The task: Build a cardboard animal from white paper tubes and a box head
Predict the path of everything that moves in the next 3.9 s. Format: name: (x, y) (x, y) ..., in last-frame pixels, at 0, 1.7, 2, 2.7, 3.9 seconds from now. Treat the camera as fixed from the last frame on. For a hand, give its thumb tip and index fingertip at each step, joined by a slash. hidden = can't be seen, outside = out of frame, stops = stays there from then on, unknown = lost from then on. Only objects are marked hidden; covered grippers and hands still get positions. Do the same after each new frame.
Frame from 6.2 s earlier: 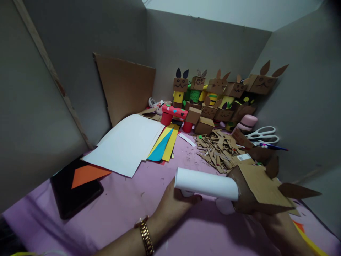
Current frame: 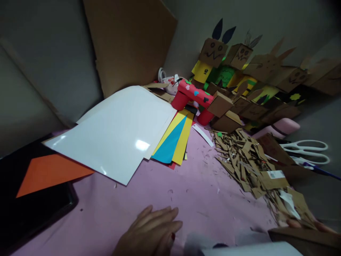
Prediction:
short white paper tube: hidden (195, 253) hidden hidden outside
cardboard animal with box head and white tube body: hidden (259, 237) (264, 241) outside (274, 252)
left hand: (164, 235)/(181, 224) outside/(164, 239) outside outside outside

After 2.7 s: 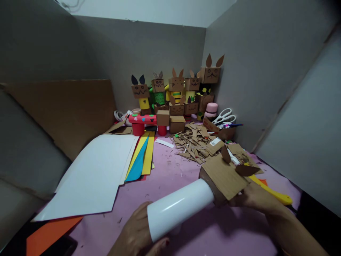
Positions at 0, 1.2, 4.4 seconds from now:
left hand: (167, 235)/(181, 220) (171, 226)/(173, 215) (170, 230)/(174, 217)
right hand: (227, 204)/(215, 178) (224, 206)/(213, 177) (232, 221)/(230, 176)

